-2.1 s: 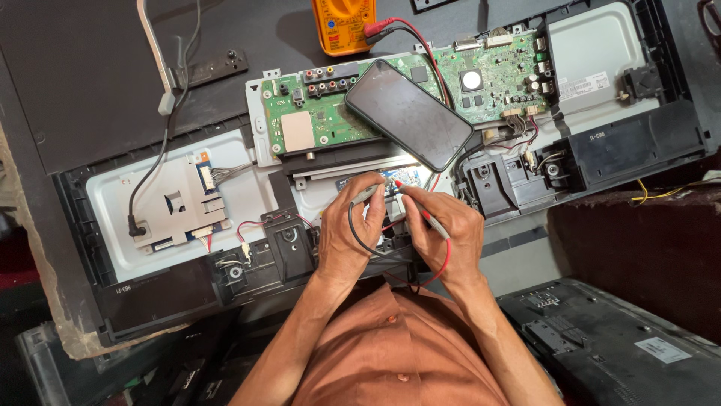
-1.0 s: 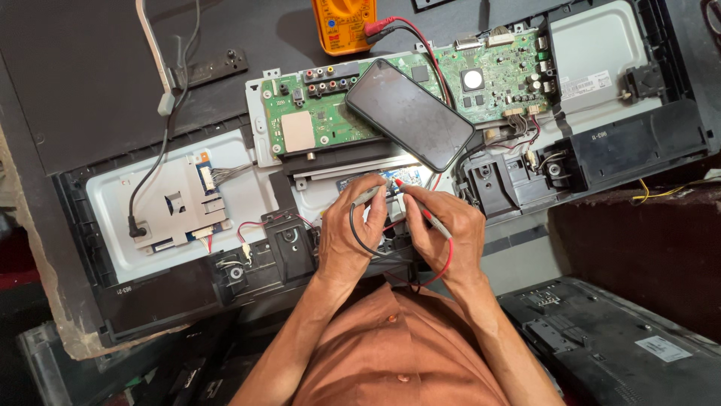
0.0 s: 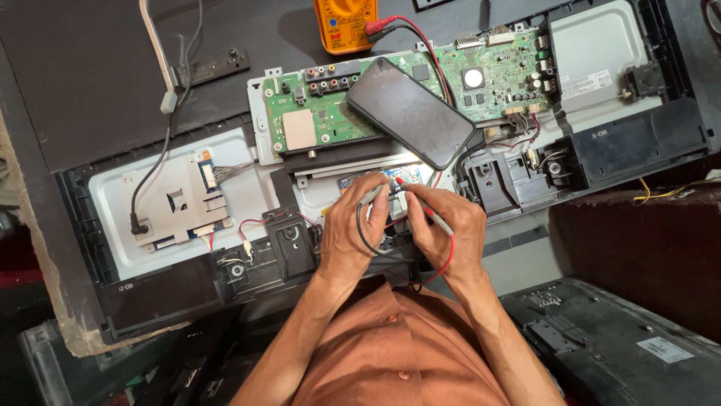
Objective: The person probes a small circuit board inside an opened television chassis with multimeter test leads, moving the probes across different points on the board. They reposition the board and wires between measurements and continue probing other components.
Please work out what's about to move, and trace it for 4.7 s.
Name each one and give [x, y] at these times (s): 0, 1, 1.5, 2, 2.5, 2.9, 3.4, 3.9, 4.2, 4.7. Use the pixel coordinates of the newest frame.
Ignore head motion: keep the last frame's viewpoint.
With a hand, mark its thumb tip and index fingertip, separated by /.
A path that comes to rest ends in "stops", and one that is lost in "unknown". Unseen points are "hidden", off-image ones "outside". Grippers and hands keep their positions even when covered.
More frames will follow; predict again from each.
grey multimeter probe with red lead: [429, 211] [428, 210] [428, 210] [436, 215] [439, 223] [414, 237] [416, 231] [417, 230] [414, 232] [407, 231]
grey multimeter probe with black lead: [372, 194] [366, 190] [365, 190] [336, 197] [326, 223] [333, 225] [333, 230] stops
left hand: [384, 193]/[382, 178] [378, 190]/[377, 178] [379, 190]/[378, 184] [358, 185]/[356, 176] [349, 204]/[339, 199] [349, 208]/[341, 198] [349, 211]/[343, 202] [353, 212]/[346, 205] stops
right hand: [410, 194]/[410, 183] [409, 195]/[408, 184] [409, 196]/[408, 183] [416, 196]/[414, 188] [417, 203]/[415, 192] [391, 223]/[388, 211] [394, 217]/[392, 206] [395, 214]/[393, 204] [391, 218]/[388, 206] [386, 221]/[380, 205]

